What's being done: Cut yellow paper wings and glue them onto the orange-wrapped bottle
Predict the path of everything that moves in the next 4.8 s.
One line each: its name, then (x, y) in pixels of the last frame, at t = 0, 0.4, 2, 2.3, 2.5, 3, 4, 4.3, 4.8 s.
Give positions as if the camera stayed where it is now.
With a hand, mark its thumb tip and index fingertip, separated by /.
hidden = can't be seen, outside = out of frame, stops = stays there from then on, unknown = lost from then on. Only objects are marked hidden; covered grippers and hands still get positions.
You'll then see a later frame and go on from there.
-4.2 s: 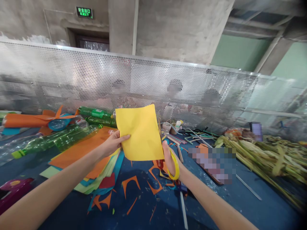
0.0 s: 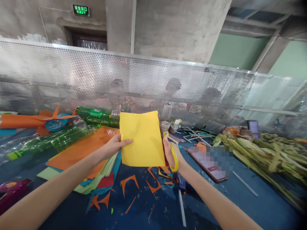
yellow paper sheet: (141, 139) (141, 139) (142, 139) (143, 143) (143, 145) (143, 145) (145, 147) (145, 147) (131, 143)
yellow paper strip: hidden hidden hidden (164, 118) (165, 119) (167, 120) (169, 122) (169, 124) (166, 135)
scissors with red and yellow handles: (167, 149) (167, 149) (169, 148) (168, 144) (169, 144) (169, 143) (171, 144) (171, 144) (173, 141)
left hand: (132, 141)/(136, 136) (132, 142)/(136, 137) (132, 141)/(136, 138) (134, 145)/(137, 141) (134, 146)/(138, 141) (134, 145)/(138, 140) (136, 147)/(140, 142) (136, 147)/(139, 142) (128, 139)/(127, 131)
right hand: (163, 138)/(156, 150) (163, 138)/(159, 151) (160, 138)/(152, 143) (162, 135)/(156, 142) unknown

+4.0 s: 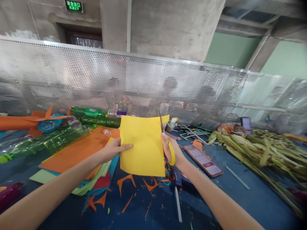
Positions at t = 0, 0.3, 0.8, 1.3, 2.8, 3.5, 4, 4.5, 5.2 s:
yellow paper sheet: (141, 146) (142, 146) (128, 142) (118, 148) (112, 153) stops
yellow paper strip: (165, 120) (165, 122) (162, 133) hidden (127, 180) (131, 187) (153, 150) (153, 154) (149, 181)
left hand: (132, 146)/(136, 141) (132, 146)/(136, 141) (124, 138)/(123, 130) (119, 133)/(120, 126) (138, 160)/(141, 160) (144, 165)/(146, 163) (142, 162)/(144, 167) (132, 148)/(129, 152) (132, 149)/(131, 145)
right hand: (161, 134)/(156, 141) (160, 133)/(156, 142) (168, 127)/(167, 143) unknown

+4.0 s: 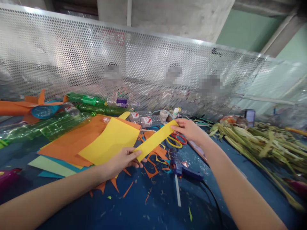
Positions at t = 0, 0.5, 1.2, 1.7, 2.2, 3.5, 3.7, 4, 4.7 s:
yellow paper strip: (155, 140) (154, 144) (151, 170) (132, 199) (134, 194) (153, 197) stops
blue hot glue gun: (181, 169) (181, 169) (181, 169) (181, 169) (179, 166) (189, 169) stops
left hand: (144, 151)/(146, 156) (133, 138)/(130, 142) (133, 139)/(131, 134) (144, 163)/(147, 163) (140, 198)/(143, 192) (149, 208)/(160, 189) (148, 207)/(159, 190) (148, 208)/(158, 187) (149, 207)/(159, 189)
right hand: (170, 128)/(169, 127) (177, 150)/(177, 148) (152, 164)/(152, 159) (179, 156)/(178, 157) (186, 174)/(181, 166) (178, 137)/(178, 132) (176, 135)/(177, 132) (175, 133)/(176, 132) (179, 126)/(181, 124)

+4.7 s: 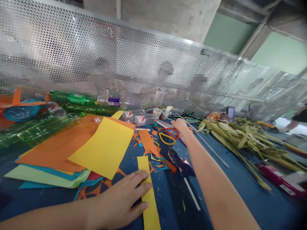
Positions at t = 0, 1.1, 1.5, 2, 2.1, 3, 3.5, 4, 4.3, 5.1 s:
blue hot glue gun: (182, 165) (182, 165) (182, 165) (182, 165) (182, 165) (187, 158) stops
beige pen: hidden hidden hidden hidden hidden hidden (162, 161) (143, 168) (153, 164) (157, 176)
left hand: (147, 206)/(155, 187) (147, 205)/(155, 188) (147, 206)/(155, 187) (146, 206)/(155, 187) (146, 206)/(155, 187) (146, 204)/(155, 187) (147, 203)/(155, 184) (139, 164)/(140, 156) (142, 170)/(147, 169) (145, 181)/(145, 187)
right hand: (171, 123)/(173, 122) (188, 149)/(195, 143) (186, 145)/(192, 140) unknown

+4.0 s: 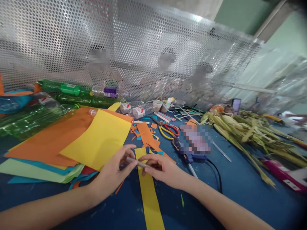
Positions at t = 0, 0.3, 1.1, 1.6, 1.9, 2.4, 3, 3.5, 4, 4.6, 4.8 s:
beige pen: (140, 164) (151, 160) (154, 173) (155, 175) (153, 172) (156, 155) (152, 158) (152, 158) (151, 158) (153, 155) (156, 156)
left hand: (135, 160)/(136, 151) (138, 166)/(144, 165) (141, 177)/(141, 183) (141, 178)/(141, 184) (142, 176)/(140, 177) (136, 184)/(146, 180) (135, 187)/(146, 177) (136, 187)/(148, 174) stops
right hand: (145, 170)/(141, 163) (148, 160)/(148, 159) (142, 174)/(148, 172) (143, 174)/(149, 173) (147, 167)/(150, 170) (151, 149)/(154, 153) (147, 152)/(152, 158) (147, 153)/(152, 159) (146, 154)/(151, 159) (148, 152)/(152, 157) (150, 152)/(156, 158)

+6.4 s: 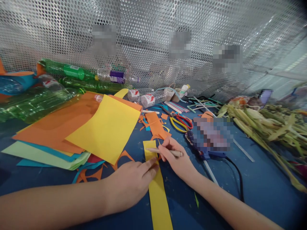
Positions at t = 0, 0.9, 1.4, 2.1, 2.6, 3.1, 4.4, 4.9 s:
yellow paper strip: (157, 187) (157, 187) (157, 187) (157, 187) (156, 183) (154, 185) (155, 162) (162, 185)
beige pen: (165, 152) (172, 149) (174, 149) (174, 148) (180, 142) (182, 142) (187, 140) (172, 150)
left hand: (146, 181)/(158, 168) (146, 181)/(158, 168) (146, 182)/(158, 168) (147, 182)/(158, 168) (141, 165)/(155, 158) (160, 170)/(165, 176) (160, 143)/(155, 143) (147, 161)/(153, 159)
right hand: (160, 146)/(166, 151) (167, 142)/(173, 151) (170, 142)/(178, 151) (171, 140)/(178, 149) (183, 134)/(179, 140) (184, 133)/(179, 138) (184, 137)/(184, 135) (161, 153)/(164, 148)

